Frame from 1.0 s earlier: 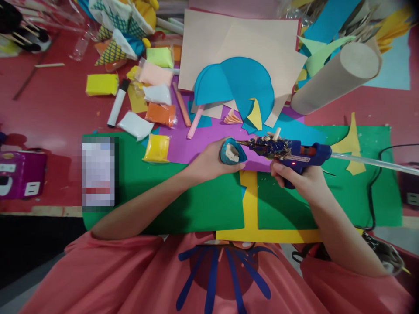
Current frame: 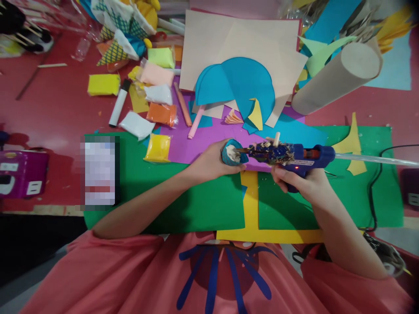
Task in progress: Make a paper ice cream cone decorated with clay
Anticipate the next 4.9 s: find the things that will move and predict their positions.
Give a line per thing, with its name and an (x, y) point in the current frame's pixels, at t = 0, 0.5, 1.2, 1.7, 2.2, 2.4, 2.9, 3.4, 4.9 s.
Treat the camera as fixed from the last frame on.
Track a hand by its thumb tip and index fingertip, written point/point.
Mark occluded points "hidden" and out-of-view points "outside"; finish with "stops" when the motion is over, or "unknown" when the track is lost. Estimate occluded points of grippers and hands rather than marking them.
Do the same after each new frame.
blue hot glue gun: (291, 157) (282, 153) (285, 156) (287, 160) (288, 162) (287, 163) (286, 165) (285, 162) (272, 166)
left hand: (248, 168)/(238, 155) (248, 167)/(237, 158) (246, 165)/(234, 152) (238, 163)/(236, 148) (228, 160)/(235, 142) (224, 158)/(234, 144) (222, 155)/(233, 142) (221, 152)/(233, 143) (229, 155)/(234, 143)
right hand: (268, 168)/(279, 180) (261, 163)/(277, 173) (267, 164)/(283, 176) (270, 168)/(281, 176) (271, 171)/(281, 174) (271, 171)/(280, 175) (269, 173)/(278, 178) (269, 172)/(276, 174) (258, 180)/(265, 181)

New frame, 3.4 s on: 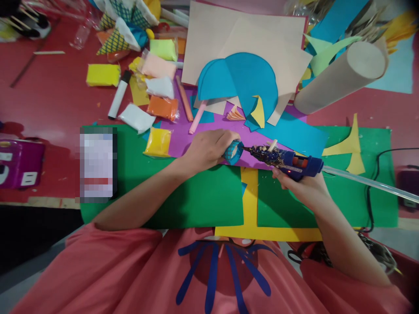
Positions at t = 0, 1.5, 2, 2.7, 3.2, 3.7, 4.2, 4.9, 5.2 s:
blue hot glue gun: (287, 160) (278, 163) (282, 153) (287, 149) (282, 154) (291, 164) (282, 166) (286, 157) (290, 153)
left hand: (222, 149)/(234, 140) (231, 152)/(236, 140) (243, 158)/(237, 142) (248, 161)/(238, 143) (246, 162)/(237, 142) (230, 153)/(234, 140) (221, 147)/(233, 138) (218, 148)/(232, 140) (224, 152)/(232, 138)
right hand: (270, 170)/(277, 172) (259, 177)/(266, 178) (257, 168)/(264, 171) (259, 160)/(270, 165) (258, 167)/(264, 170) (267, 177)/(273, 177) (266, 177)/(272, 180) (272, 167)/(281, 170) (271, 163)/(283, 166)

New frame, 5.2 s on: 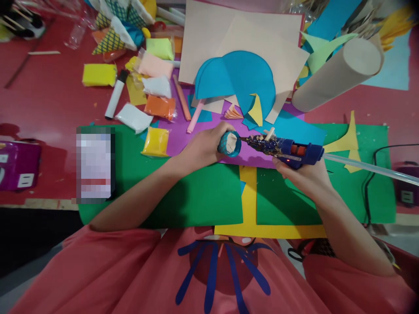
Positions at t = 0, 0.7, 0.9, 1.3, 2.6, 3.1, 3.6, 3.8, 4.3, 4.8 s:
blue paper cone: (230, 144) (230, 144) (230, 142) (225, 131) (220, 128) (225, 134) (229, 140) stops
blue hot glue gun: (287, 150) (290, 148) (289, 152) (308, 146) (340, 134) stops
folded peach paper swirl: (233, 113) (233, 113) (233, 113) (233, 113) (238, 99) (264, 91) (255, 112) (244, 124) (252, 114) (261, 112)
left hand: (222, 151)/(231, 136) (239, 156)/(231, 141) (237, 153)/(230, 139) (235, 144)/(222, 126) (235, 137)/(221, 123) (237, 147)/(228, 123) (240, 153)/(233, 129) (242, 154)/(233, 131) (240, 152)/(232, 129) (243, 149)/(231, 128)
right hand: (270, 161)/(281, 163) (272, 158)/(281, 164) (273, 161)/(282, 166) (295, 158)/(302, 157) (243, 104)/(246, 109) (267, 89)/(273, 85) (253, 112)/(260, 106) (247, 120)/(247, 117) (258, 109)/(255, 105) (258, 101)/(268, 110)

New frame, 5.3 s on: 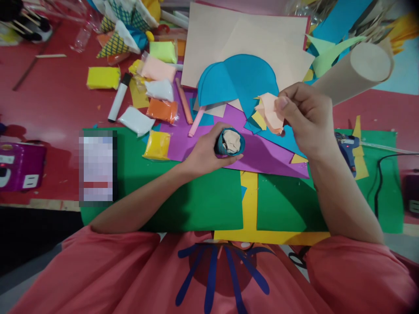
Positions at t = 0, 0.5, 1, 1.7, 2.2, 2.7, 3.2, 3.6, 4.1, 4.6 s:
folded peach paper swirl: (271, 113) (255, 116) (238, 135) (235, 134) (238, 135) (238, 134) (238, 135) (238, 135) (237, 132) (237, 128)
left hand: (243, 156)/(233, 132) (237, 155)/(236, 126) (237, 156)/(235, 131) (235, 156)/(236, 130) (235, 156)/(236, 129) (236, 156)/(236, 132) (235, 157)/(236, 132) (233, 156)/(237, 131) (235, 154)/(235, 127) (239, 151)/(235, 128)
right hand: (272, 101)/(274, 113) (259, 121)/(257, 118) (250, 130)/(238, 127) (242, 140)/(235, 142) (242, 139)/(238, 143) (240, 144)/(235, 146) (240, 143)/(238, 148) (241, 139)/(237, 145) (236, 145)/(233, 148) (237, 142)/(238, 150)

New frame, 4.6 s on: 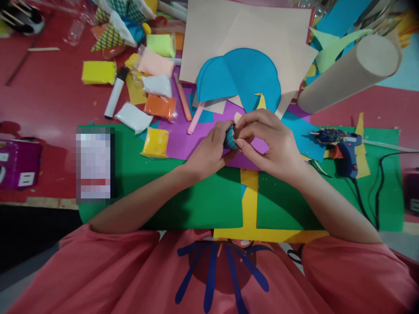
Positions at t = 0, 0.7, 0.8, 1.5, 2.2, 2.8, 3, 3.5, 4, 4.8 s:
folded peach paper swirl: (238, 125) (237, 129) (237, 129) (237, 125) (240, 128) (244, 131) (243, 130) (239, 127) (237, 125) (237, 123)
left hand: (239, 149)/(235, 125) (238, 146)/(230, 123) (238, 145)/(230, 122) (238, 150)/(232, 120) (238, 149)/(235, 125) (243, 155)/(242, 137) (243, 155)/(242, 135) (241, 149)/(241, 133) (240, 146)/(238, 120) (237, 143)/(235, 119)
right hand: (237, 140)/(238, 147) (238, 137)/(235, 145) (239, 136)/(234, 145) (239, 137)/(235, 140) (252, 125)/(239, 126) (244, 136)/(236, 141) (244, 137)/(238, 144) (241, 138)/(238, 144) (239, 135)/(235, 142) (240, 138)/(238, 140)

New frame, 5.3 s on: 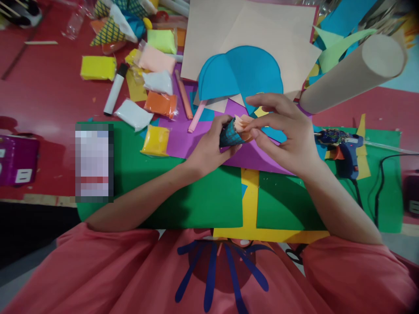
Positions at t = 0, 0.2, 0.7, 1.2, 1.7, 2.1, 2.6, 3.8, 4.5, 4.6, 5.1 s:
left hand: (242, 146)/(233, 121) (241, 145)/(233, 121) (240, 145)/(233, 120) (240, 146)/(232, 120) (239, 147)/(233, 121) (236, 147)/(233, 122) (239, 147)/(233, 122) (241, 147)/(239, 127) stops
right hand: (251, 129)/(241, 135) (252, 128)/(241, 133) (250, 127)/(240, 127) (253, 121)/(243, 126) (247, 128)/(246, 129) (248, 126)/(248, 129) (252, 130)/(240, 134) (243, 136)/(239, 142) (246, 132)/(241, 141) (246, 133)/(241, 141) (245, 135)/(241, 140)

